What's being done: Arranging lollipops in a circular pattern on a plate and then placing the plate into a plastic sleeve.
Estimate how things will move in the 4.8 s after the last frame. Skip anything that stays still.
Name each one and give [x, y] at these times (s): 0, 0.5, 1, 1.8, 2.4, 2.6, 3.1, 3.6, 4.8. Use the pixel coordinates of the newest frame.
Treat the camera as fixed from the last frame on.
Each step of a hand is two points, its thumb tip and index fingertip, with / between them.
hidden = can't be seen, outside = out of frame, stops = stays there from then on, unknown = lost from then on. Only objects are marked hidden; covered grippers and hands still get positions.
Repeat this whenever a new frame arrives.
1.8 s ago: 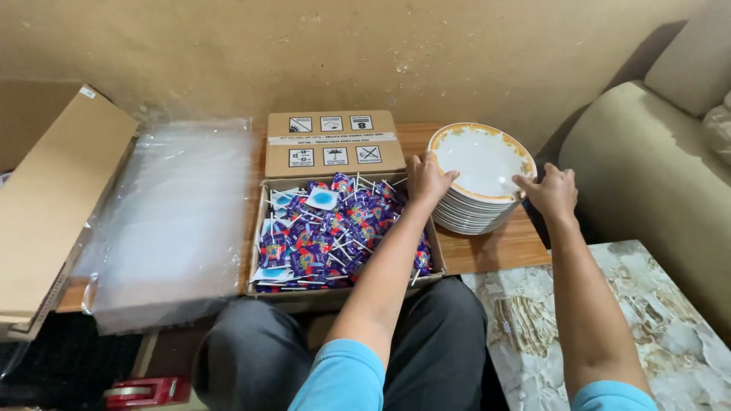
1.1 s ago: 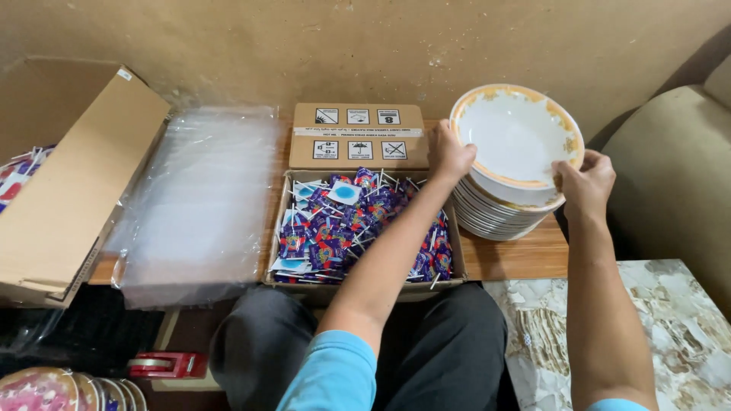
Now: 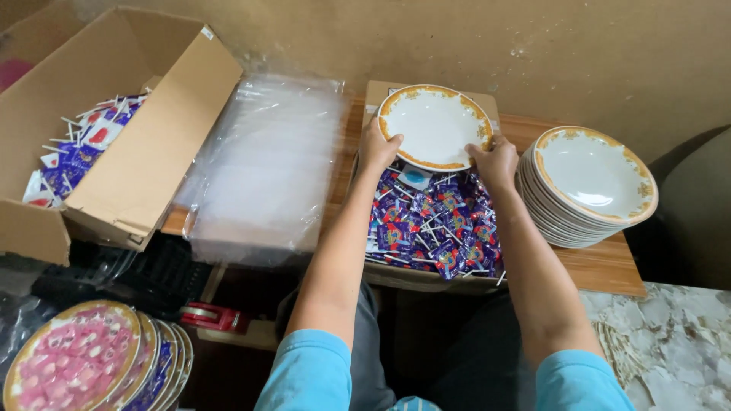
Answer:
white plate with orange rim: [435, 128] [437, 125] [437, 125] [437, 125] [437, 125] [437, 125] [437, 125] [437, 125] [453, 133]
clear plastic sleeve: [268, 166] [268, 166] [277, 164] [367, 56] [465, 90] [456, 90] [438, 128] [437, 129] [425, 126]
left hand: [403, 136]/[382, 120] [290, 219]/[284, 200] [285, 183]/[286, 183] [316, 115]/[312, 118] [405, 158]/[384, 121] [395, 145]/[372, 125] [413, 164]/[387, 128] [398, 146]/[396, 152] [376, 116]/[383, 124]
right hand: [465, 149]/[485, 139] [351, 153]/[356, 129] [337, 177]/[326, 146] [468, 47]/[464, 9] [488, 129]/[488, 131] [491, 138]/[496, 133] [481, 162]/[514, 141] [472, 177]/[491, 142] [497, 143]/[507, 140]

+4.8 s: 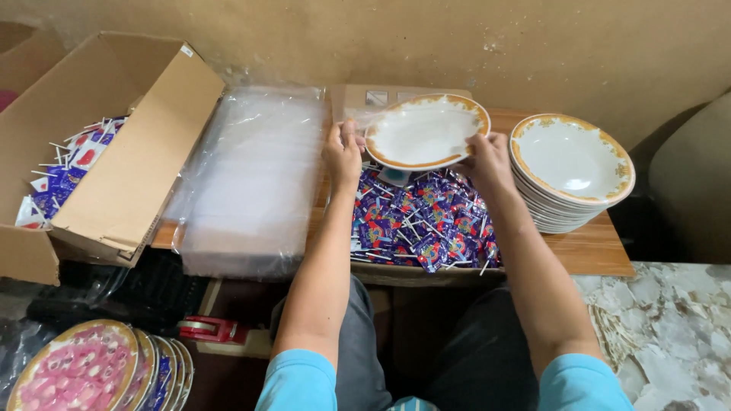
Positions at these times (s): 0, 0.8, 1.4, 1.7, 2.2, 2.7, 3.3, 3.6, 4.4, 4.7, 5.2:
white plate with orange rim: [427, 132] [433, 191] [426, 191] [434, 181] [436, 173] [438, 143] [426, 128] [421, 129] stops
clear plastic sleeve: [400, 128] [407, 144] [403, 138] [404, 135] [411, 133] [425, 120] [414, 107] [408, 107] [405, 82] stops
purple wrapped lollipop: hidden hidden hidden hidden hidden hidden hidden hidden hidden [481, 171] [461, 182]
left hand: [348, 121]/[357, 128] [365, 141]/[370, 132] [371, 145]/[381, 142] [371, 150]/[379, 140] [370, 149]/[380, 132] [378, 144]/[381, 117] [388, 153]/[376, 114] [386, 159]/[376, 119] [374, 168]/[379, 171] [371, 168]/[372, 159] [360, 163]/[362, 163]
right hand: [470, 139]/[481, 135] [481, 175]/[484, 142] [474, 172]/[475, 140] [484, 171]/[475, 145] [511, 169]/[504, 149] [489, 158]/[508, 140] [468, 137]/[487, 128] [463, 140]/[478, 130] [463, 172]/[462, 162] [485, 158]/[489, 153] [486, 183]/[489, 179]

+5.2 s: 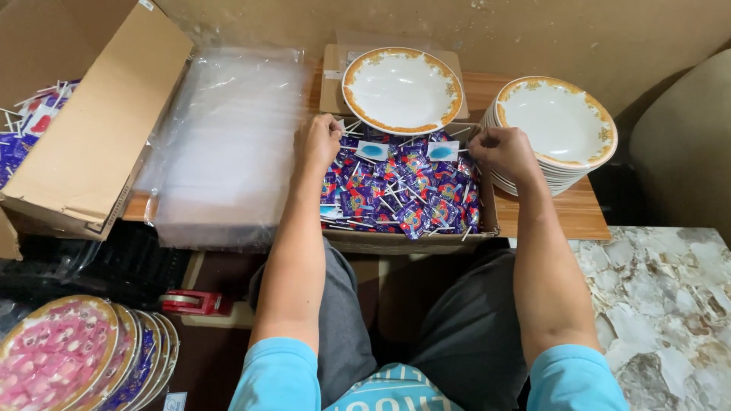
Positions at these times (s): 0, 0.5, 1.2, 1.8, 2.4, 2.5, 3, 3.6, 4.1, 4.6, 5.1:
purple wrapped lollipop: hidden hidden [378, 106] [374, 94] [383, 90] stops
purple wrapped lollipop: [443, 151] [445, 155] [418, 122] [426, 97] [420, 96] stops
purple wrapped lollipop: [372, 151] [372, 151] [372, 151] [372, 151] [372, 151] [372, 151] [372, 151] [363, 139] [360, 135] [352, 109] [354, 102]
left hand: [337, 132]/[339, 131] [317, 133]/[315, 135] [354, 106]/[349, 107] [363, 102]/[359, 102] [333, 120]/[334, 125] [338, 129]/[342, 132] [345, 151]/[350, 145] [342, 154]/[348, 154] [341, 147]/[344, 149] [335, 125]/[338, 131] [345, 124]/[343, 129]
right hand: [469, 152]/[471, 147] [473, 164]/[472, 155] [436, 127]/[439, 125] [441, 106]/[441, 107] [452, 134]/[455, 135] [450, 141]/[445, 139] [443, 158]/[438, 145] [436, 150]/[435, 138] [436, 149]/[441, 145] [449, 159]/[442, 151] [456, 138]/[456, 133]

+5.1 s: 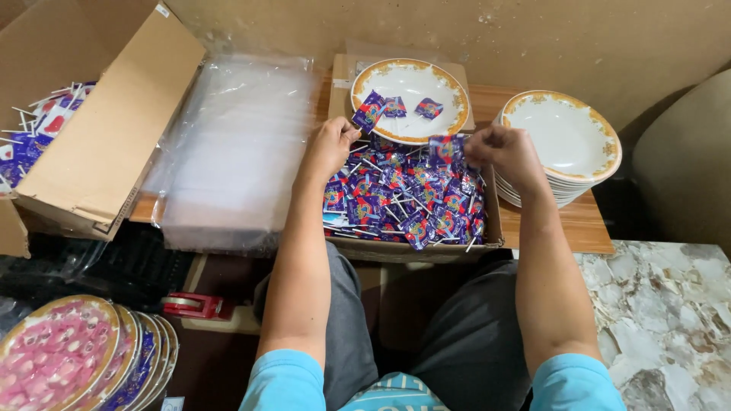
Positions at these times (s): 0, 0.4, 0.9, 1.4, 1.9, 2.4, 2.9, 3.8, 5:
purple wrapped lollipop: [369, 112] [361, 94] [374, 99] [400, 109] [400, 102] [399, 106] [399, 106] hidden hidden
purple wrapped lollipop: [445, 150] [458, 150] [401, 117] [432, 93] [419, 100] [419, 103] [419, 103] [419, 103] hidden
purple wrapped lollipop: hidden hidden hidden hidden hidden hidden hidden [400, 113] [387, 97]
left hand: [359, 134]/[356, 138] [348, 127]/[350, 125] [361, 122]/[360, 123] [392, 128]/[392, 128] [394, 110]/[390, 107] [372, 151]/[379, 154] [365, 159]/[368, 160] [385, 128]/[385, 124] [361, 153]/[368, 137]
right hand: [468, 149]/[468, 144] [479, 159]/[479, 155] [424, 126]/[426, 127] [445, 108]/[445, 106] [434, 107]/[435, 106] [457, 153]/[447, 148] [460, 155]/[459, 152] [452, 124]/[453, 122] [450, 158]/[440, 150]

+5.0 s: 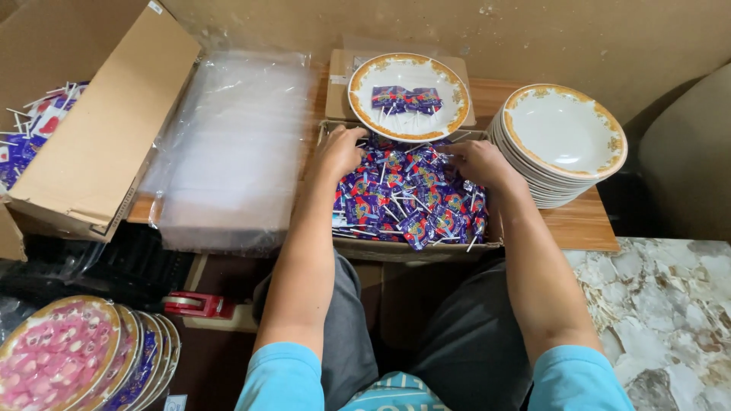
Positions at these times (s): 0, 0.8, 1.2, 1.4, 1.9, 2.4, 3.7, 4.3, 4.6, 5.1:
purple wrapped lollipop: hidden [335, 150] [327, 107] [371, 110] [391, 100] [393, 102] [393, 102] hidden hidden hidden
purple wrapped lollipop: hidden hidden [435, 134] [428, 114] [431, 96] [430, 98] [430, 98] hidden hidden hidden
purple wrapped lollipop: hidden hidden hidden hidden hidden hidden [340, 142] [386, 113] [403, 111] [399, 103]
purple wrapped lollipop: hidden hidden hidden hidden hidden hidden [461, 162] [433, 112] [429, 99] [430, 99]
left hand: [357, 154]/[365, 138] [312, 146]/[319, 150] [292, 114]/[294, 113] [347, 117]/[347, 118] [376, 108]/[377, 104] [357, 101]/[354, 104] [332, 167]/[332, 168] [370, 135]/[372, 137] [390, 133]/[388, 128] [388, 119]/[388, 115]
right hand: [449, 158]/[439, 150] [440, 166]/[439, 164] [462, 153]/[466, 144] [455, 133]/[456, 129] [449, 117]/[450, 113] [464, 112]/[466, 109] [478, 163]/[479, 156] [447, 126]/[450, 122] [442, 113]/[444, 113] [438, 108]/[443, 109]

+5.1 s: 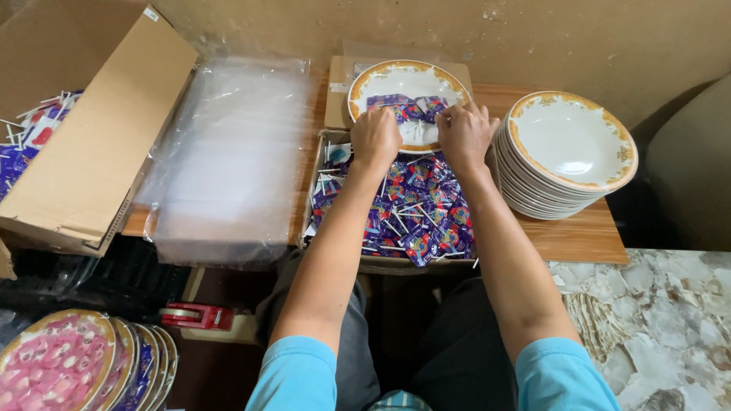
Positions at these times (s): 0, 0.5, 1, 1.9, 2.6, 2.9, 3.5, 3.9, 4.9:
purple wrapped lollipop: hidden hidden hidden [459, 174] [452, 132] [452, 119] [450, 99] [447, 104] [435, 104]
purple wrapped lollipop: hidden hidden hidden hidden hidden [367, 198] [412, 118] [414, 111] [404, 104]
left hand: [389, 130]/[388, 125] [372, 113]/[362, 121] [386, 186]/[392, 181] [365, 199]/[373, 196] [350, 206]/[354, 209] [342, 199]/[347, 197] [393, 142]/[394, 138] [396, 126]/[398, 117] [343, 144]/[347, 150]
right hand: [440, 119]/[445, 119] [462, 128]/[468, 136] [447, 180]/[450, 174] [483, 177]/[485, 174] [473, 154]/[475, 145] [470, 139]/[471, 133] [466, 119]/[470, 117] [458, 123]/[460, 119] [466, 169]/[466, 165]

